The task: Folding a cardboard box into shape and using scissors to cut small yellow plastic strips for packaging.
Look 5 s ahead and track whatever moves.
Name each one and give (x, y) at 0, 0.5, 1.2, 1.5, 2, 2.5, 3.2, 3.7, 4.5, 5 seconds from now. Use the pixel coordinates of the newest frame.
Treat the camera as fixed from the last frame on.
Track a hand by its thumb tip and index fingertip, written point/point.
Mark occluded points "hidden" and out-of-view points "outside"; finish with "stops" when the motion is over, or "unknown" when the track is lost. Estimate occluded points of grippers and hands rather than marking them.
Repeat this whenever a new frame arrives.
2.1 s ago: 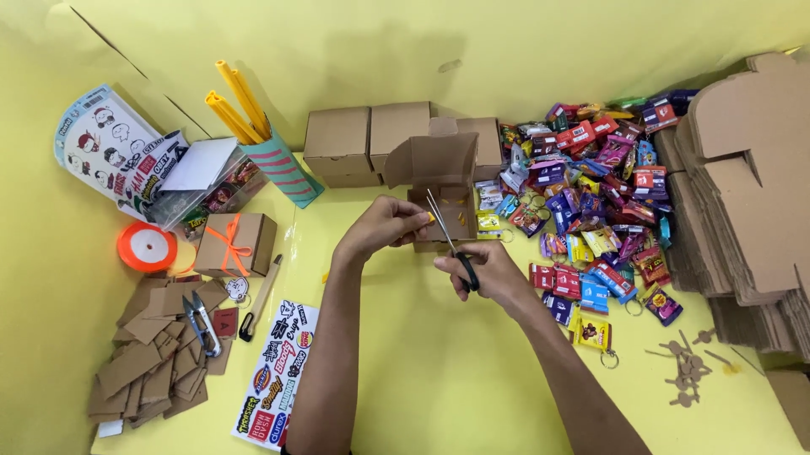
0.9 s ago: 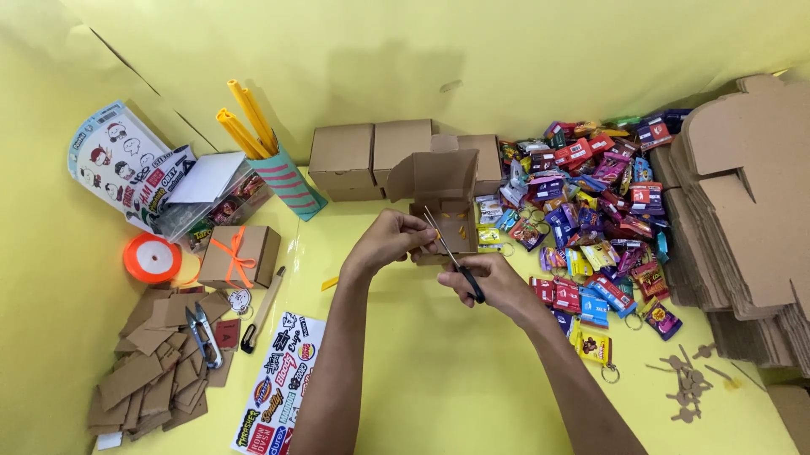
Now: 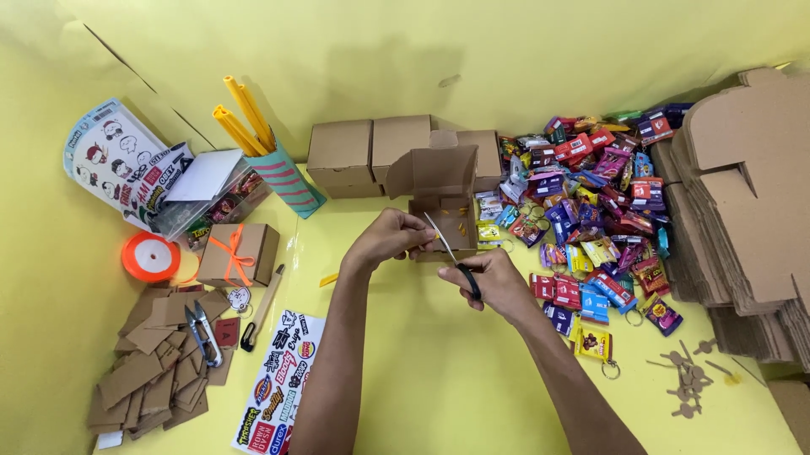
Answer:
black-handled scissors: (453, 259) (456, 253) (450, 255) (451, 256) (453, 260) (434, 264) (367, 252) (347, 261) (341, 280) (341, 280)
long folded yellow strip: (380, 258) (387, 253) (378, 253) (378, 255) (379, 255) (360, 256) (327, 283) (324, 290) stops
left hand: (429, 237)/(435, 238) (426, 222)/(432, 224) (429, 234)/(436, 234) (429, 235)/(436, 234) (430, 236)/(436, 237) (400, 214)/(403, 216) (330, 224)/(327, 222) (335, 234)/(321, 230) (404, 211)/(399, 213) (416, 201)/(410, 197)
right hand: (437, 275)/(458, 291) (441, 269)/(444, 270) (435, 273)/(439, 275) (441, 275)/(452, 288) (438, 277)/(459, 297) (419, 286)/(425, 279) (359, 276)/(377, 267) (346, 301)/(342, 303) (467, 202)/(483, 195) (456, 205)/(477, 183)

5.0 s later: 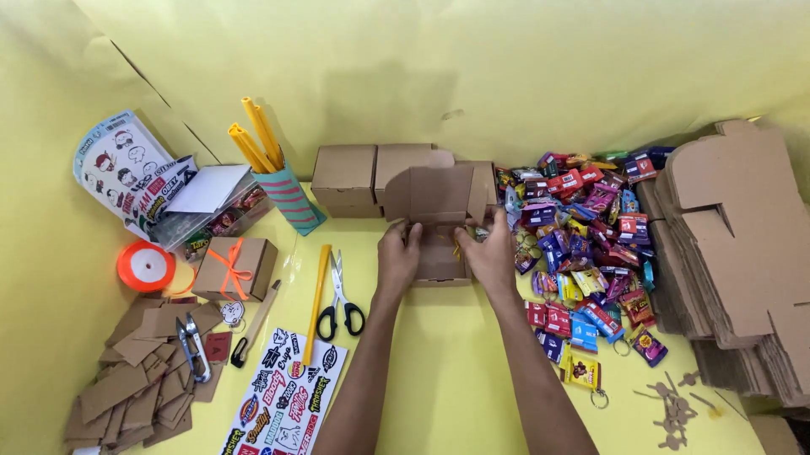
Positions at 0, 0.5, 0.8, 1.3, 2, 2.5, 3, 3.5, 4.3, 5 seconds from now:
open cardboard box: (439, 226) (446, 236) (453, 244) (452, 273) (449, 274) (438, 226) (440, 229) stops
thin yellow strip snippet: hidden hidden hidden hidden hidden hidden (475, 282) (475, 282) (458, 234) (448, 208)
left hand: (418, 225)/(411, 221) (421, 220)/(425, 212) (423, 228)/(420, 202) (431, 260)/(429, 240) (423, 253)/(424, 242) (422, 215)/(415, 223) (423, 215)/(411, 225) (424, 215)/(411, 226) (421, 222)/(426, 220) (450, 208)/(452, 209)
right hand: (456, 231)/(476, 211) (478, 209)/(488, 219) (499, 226)/(475, 214) (479, 253)/(466, 236) (472, 242)/(464, 240) (457, 233)/(463, 210) (474, 250)/(469, 250) (480, 289)/(475, 286) (459, 241)/(460, 229) (454, 211)/(454, 205)

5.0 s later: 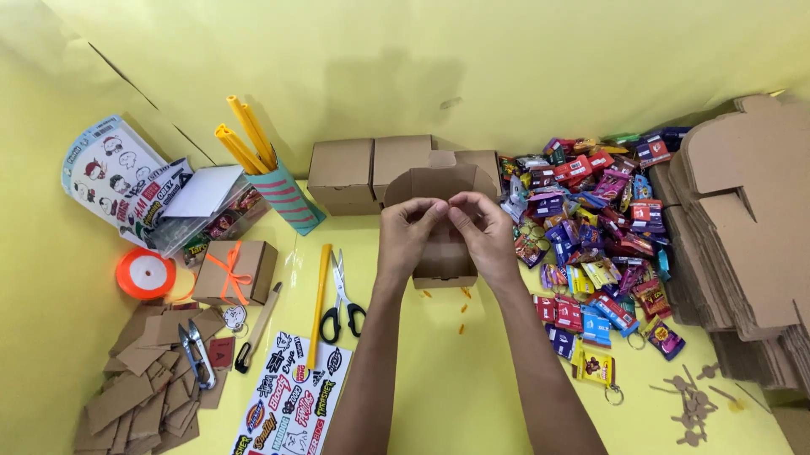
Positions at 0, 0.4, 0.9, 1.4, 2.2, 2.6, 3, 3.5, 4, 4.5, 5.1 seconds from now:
thin yellow strip snippet: (448, 203) (453, 203) (448, 201) (455, 208) (454, 208) (444, 211) (455, 200) (447, 219) (439, 224) (438, 220) (432, 224)
left hand: (450, 204)/(452, 204) (454, 199)/(455, 198) (445, 198)/(451, 200) (448, 203)/(457, 192) (448, 217)/(453, 213) (440, 209)/(446, 215) (441, 223)/(450, 222) (437, 221)/(444, 221) (437, 229)/(432, 211) (426, 218)/(430, 212) (430, 220)/(425, 210)
right hand: (455, 206)/(454, 199) (456, 204)/(452, 201) (454, 204)/(452, 197) (457, 197)/(455, 202) (462, 196)/(459, 199) (461, 191)/(448, 201) (451, 203)/(448, 203) (451, 204)/(449, 231) (442, 224)/(435, 222) (455, 214)/(446, 214) (429, 225)/(427, 225)

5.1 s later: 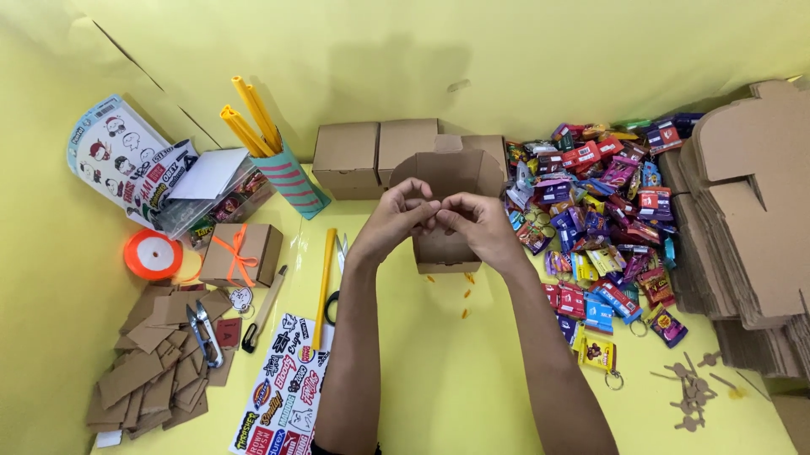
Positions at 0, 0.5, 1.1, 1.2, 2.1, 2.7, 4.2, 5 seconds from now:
left hand: (436, 206)/(431, 195) (423, 207)/(426, 194) (434, 209)/(436, 205) (432, 209)/(436, 208) (439, 214)/(446, 193) (433, 210)/(436, 197) (444, 217)/(443, 201) (439, 207)/(442, 209)
right hand: (435, 211)/(433, 211) (453, 210)/(453, 205) (441, 208)/(437, 209) (444, 207)/(439, 210) (446, 208)/(445, 189) (460, 201)/(453, 194) (437, 210)/(430, 211) (449, 202)/(441, 190)

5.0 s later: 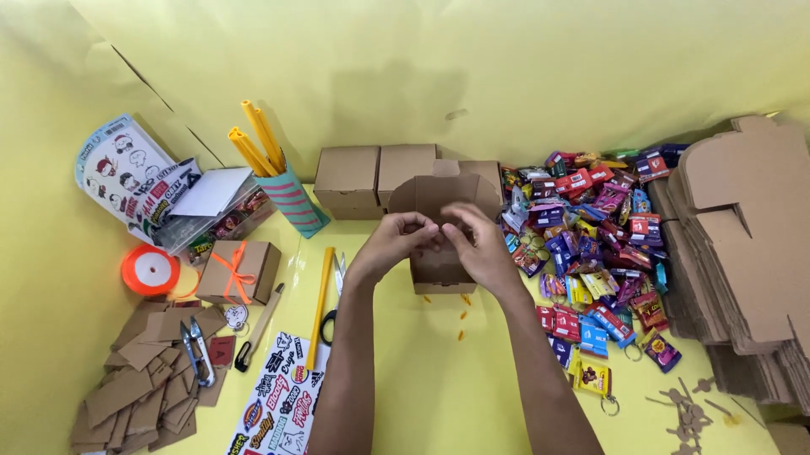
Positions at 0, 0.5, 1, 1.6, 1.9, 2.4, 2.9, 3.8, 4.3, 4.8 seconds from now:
left hand: (437, 228)/(440, 231) (429, 229)/(430, 229) (435, 236)/(438, 240) (426, 225)/(429, 221) (442, 225)/(447, 224) (419, 232)/(422, 239) (423, 232)/(425, 239) (431, 232)/(433, 244) (427, 238)/(435, 238) (425, 247)/(428, 219)
right hand: (446, 224)/(439, 212) (443, 227)/(436, 225) (441, 231)/(430, 217) (449, 225)/(444, 227) (458, 216)/(453, 219) (463, 215)/(453, 207) (440, 221)/(432, 226) (434, 231)/(435, 205) (447, 224)/(442, 228) (435, 233)/(428, 236)

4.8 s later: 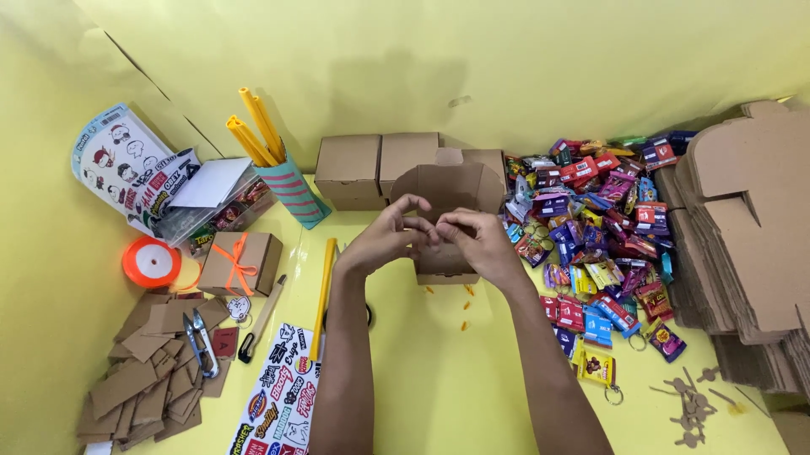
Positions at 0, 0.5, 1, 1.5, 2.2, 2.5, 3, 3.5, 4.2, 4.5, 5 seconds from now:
thin yellow strip snippet: (434, 230) (434, 227) (436, 225) (438, 222) (433, 226) (440, 222) (440, 223) (439, 225) (434, 224) (435, 220) (437, 213)
left hand: (428, 237)/(431, 208) (428, 229)/(431, 208) (428, 229)/(431, 208) (427, 222)/(433, 195) (434, 223)/(436, 201) (428, 222)/(430, 203) (431, 226)/(433, 203) (427, 229)/(432, 206) (424, 227)/(428, 203) stops
right hand: (438, 223)/(431, 226) (448, 212)/(440, 195) (441, 219)/(434, 211) (447, 220)/(441, 222) (424, 229)/(420, 221) (453, 217)/(449, 216) (450, 216)/(443, 217) (449, 218)/(441, 221) (441, 223)/(434, 217) (460, 213)/(450, 203) (455, 215)/(446, 218)

